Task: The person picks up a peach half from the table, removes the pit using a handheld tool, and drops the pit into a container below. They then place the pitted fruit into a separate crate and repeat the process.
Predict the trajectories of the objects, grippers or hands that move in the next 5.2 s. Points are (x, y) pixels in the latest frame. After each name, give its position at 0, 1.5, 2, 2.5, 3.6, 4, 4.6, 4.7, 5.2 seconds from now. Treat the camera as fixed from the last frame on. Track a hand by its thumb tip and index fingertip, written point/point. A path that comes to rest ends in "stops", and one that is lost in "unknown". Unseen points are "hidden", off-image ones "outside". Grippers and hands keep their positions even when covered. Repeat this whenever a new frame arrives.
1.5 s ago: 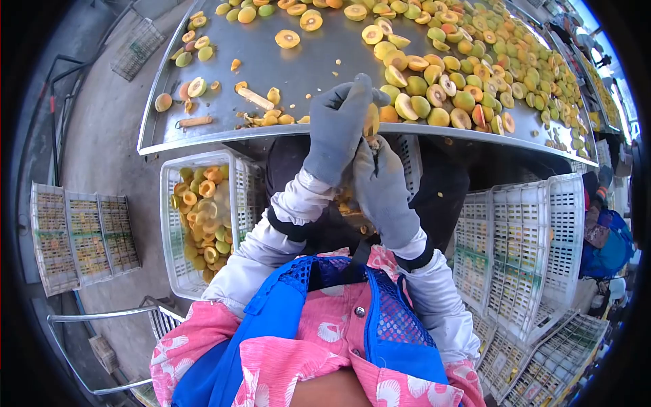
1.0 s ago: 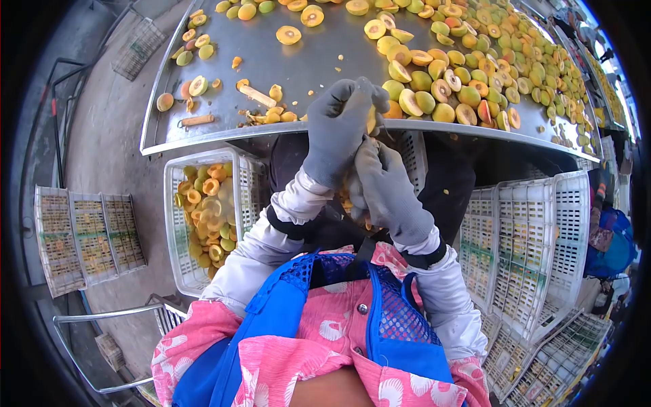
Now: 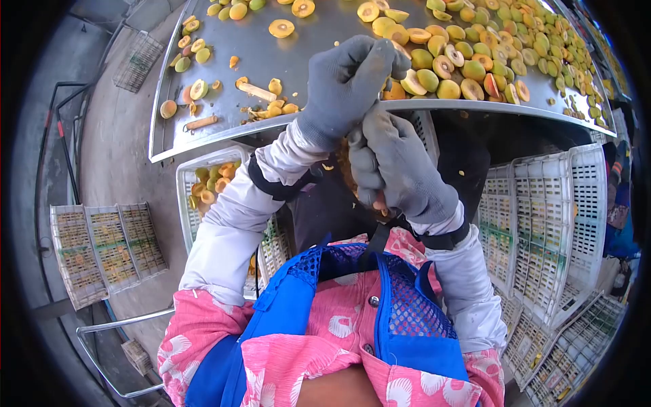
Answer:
metal pitting tool with wooden handle: (379, 107) (354, 189) (380, 151) (405, 116) (441, 53) (418, 45) (382, 92) (383, 91) (374, 102)
yellow-orange peach half: hidden hidden hidden hidden (401, 27) (350, 43) (369, 75) stops
left hand: (385, 46)/(397, 66) (221, 199)/(223, 203) (339, 175)/(319, 143) (325, 143)/(335, 143) (403, 49)/(400, 38) (347, 47)/(348, 37) (342, 47)/(369, 49) (341, 45)/(370, 51) (341, 50)/(364, 51)
right hand: (360, 114)/(360, 140) (360, 179)/(351, 206) (336, 183)/(331, 214) (392, 124)/(391, 132) (436, 56)/(443, 55) (406, 56)/(403, 60) (371, 107)/(371, 110) (372, 105)/(377, 105) (362, 120)/(362, 117)

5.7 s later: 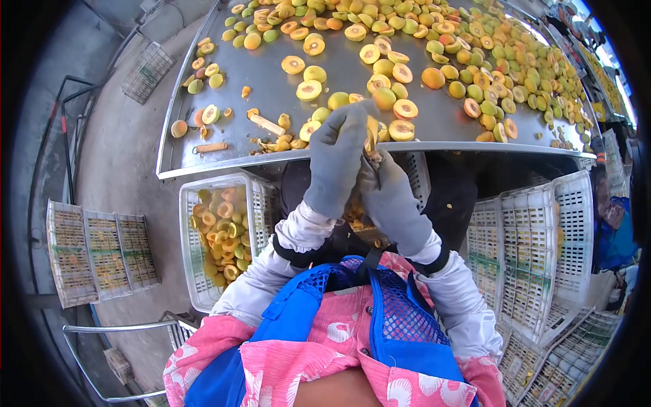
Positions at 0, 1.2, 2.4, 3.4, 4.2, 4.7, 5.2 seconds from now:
metal pitting tool with wooden handle: (371, 156) (368, 161) (372, 189) (407, 179) (425, 151) (393, 158) (388, 167)
yellow-orange peach half: (370, 132) (373, 150) (215, 258) hidden hidden hidden hidden
yellow-green peach half: hidden hidden (375, 133) (375, 133) (390, 128) (389, 143) (391, 149)
left hand: (354, 108)/(371, 107) (383, 135)/(393, 142) (198, 245)/(204, 246) (390, 83)/(383, 70) (400, 137)/(401, 115) (379, 124)/(403, 120) (374, 124)/(399, 127)
right hand: (358, 167)/(366, 162) (359, 167)/(359, 195) (366, 196)/(367, 207) (397, 184)/(398, 193) (425, 157)/(409, 171) (386, 172)/(389, 175) (375, 176)/(375, 187)

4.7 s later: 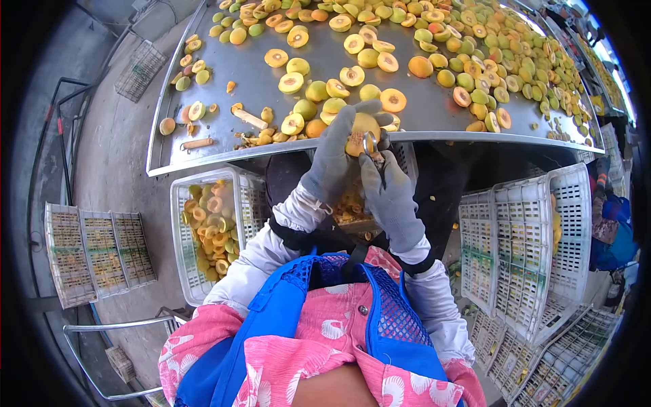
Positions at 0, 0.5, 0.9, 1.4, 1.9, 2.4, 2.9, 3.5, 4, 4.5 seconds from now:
metal pitting tool with wooden handle: (370, 149) (363, 159) (367, 164) (380, 180) (376, 134) (443, 108) (455, 111) (457, 108) stops
yellow-green peach half: (363, 133) (364, 139) (376, 150) hidden hidden hidden hidden hidden hidden hidden
left hand: (350, 114)/(379, 109) (343, 114)/(372, 116) (362, 122)/(392, 134) (273, 158)/(273, 151) (238, 178)/(240, 177) (320, 17)/(312, 13) (364, 9)/outside (406, 2)/outside (397, 55)/(403, 47) (455, 38)/(449, 36)
right hand: (362, 164)/(367, 167) (348, 168)/(351, 179) (372, 168)/(359, 205) (382, 181)/(370, 203) (363, 145)/(362, 154) (441, 109)/(445, 102) (452, 116)/(454, 101) (453, 109)/(458, 100) (455, 108)/(460, 98) (457, 110)/(463, 98)

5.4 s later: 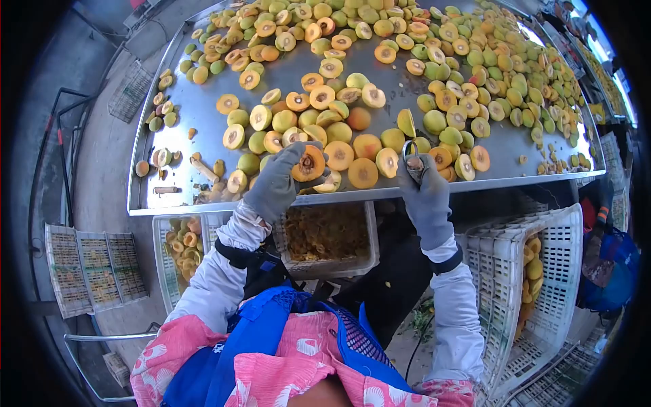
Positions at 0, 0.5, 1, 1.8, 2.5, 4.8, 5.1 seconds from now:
metal pitting tool with wooden handle: (413, 160) (324, 213) (300, 232) (286, 255) (288, 263) (329, 247) (321, 249)
orange peach half: (308, 164) (319, 189) (307, 202) (309, 213) (308, 224) (264, 225) (201, 256)
left hand: (307, 162)/(316, 148) (288, 181)/(315, 177) (254, 198)/(295, 195) (274, 209)/(299, 219) (282, 222)/(299, 236) (220, 223)/(256, 226) (188, 257)/(195, 260)
right hand: (401, 168)/(410, 163) (312, 229)/(315, 228) (292, 241)/(305, 236) (276, 257)/(277, 265) (274, 262)/(276, 276) (318, 254)/(332, 253) (315, 258)/(329, 256)

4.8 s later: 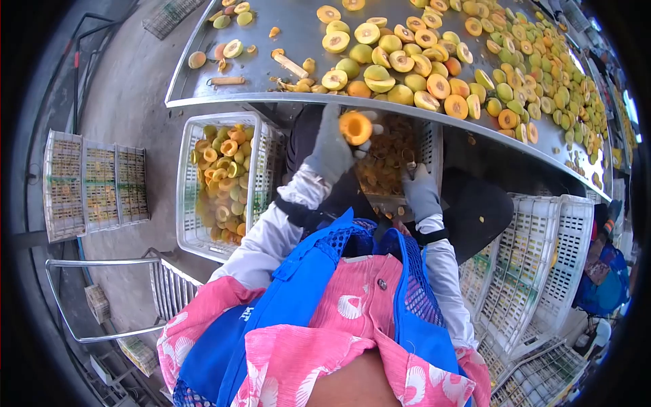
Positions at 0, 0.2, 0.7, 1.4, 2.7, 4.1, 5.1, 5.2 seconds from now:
metal pitting tool with wooden handle: (411, 166) (401, 168) (388, 172) (419, 107) (423, 113) (446, 106) (435, 120) (433, 119)
orange peach half: (355, 128) (243, 164) hidden hidden hidden hidden hidden hidden
large yellow-green peach half: hidden hidden hidden hidden (422, 74) (455, 94) (429, 105) (433, 106)
left hand: (331, 103)/(368, 118) (236, 158)/(239, 166) (229, 169)/(227, 172) (379, 32)/(369, 19) (430, 60)/(437, 57) (467, 79)/(466, 59) (430, 93)/(438, 84) (428, 86)/(436, 77)
right hand: (400, 170)/(411, 174) (394, 175)/(405, 178) (381, 179)/(389, 183) (411, 113)/(410, 121) (409, 107)/(402, 116) (431, 118)/(431, 121) (425, 130)/(418, 132) (424, 127)/(421, 126)

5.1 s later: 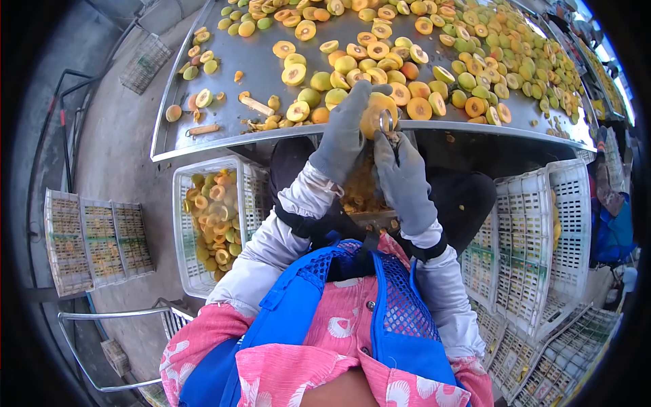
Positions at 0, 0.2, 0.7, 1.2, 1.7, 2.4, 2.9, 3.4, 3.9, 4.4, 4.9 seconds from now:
metal pitting tool with wooden handle: (389, 127) (387, 127) (388, 128) (386, 127) (383, 135) (385, 122) (347, 147) (350, 198) (354, 197) (359, 206) (381, 181)
large yellow-green peach half: (378, 115) (380, 115) (374, 116) (383, 110) (388, 111) (393, 109) (360, 134) (241, 221) hidden hidden hidden
left hand: (375, 103)/(383, 92) (368, 97)/(377, 86) (362, 104)/(381, 86) (370, 93)/(382, 75) (388, 80)/(397, 88) (377, 74)/(401, 82) (347, 96)/(380, 115) (236, 216)/(233, 217) (234, 242)/(231, 242) (368, 175)/(368, 169) (336, 56)/(334, 52)
right hand: (380, 139)/(376, 143) (379, 137)/(378, 137) (376, 134)/(372, 144) (375, 131)/(367, 136) (370, 132)/(361, 152) (376, 128)/(370, 162) (346, 147)/(346, 179) (350, 188)/(350, 207) (345, 201)/(357, 199) (354, 208)/(365, 205) (379, 187)/(384, 190)

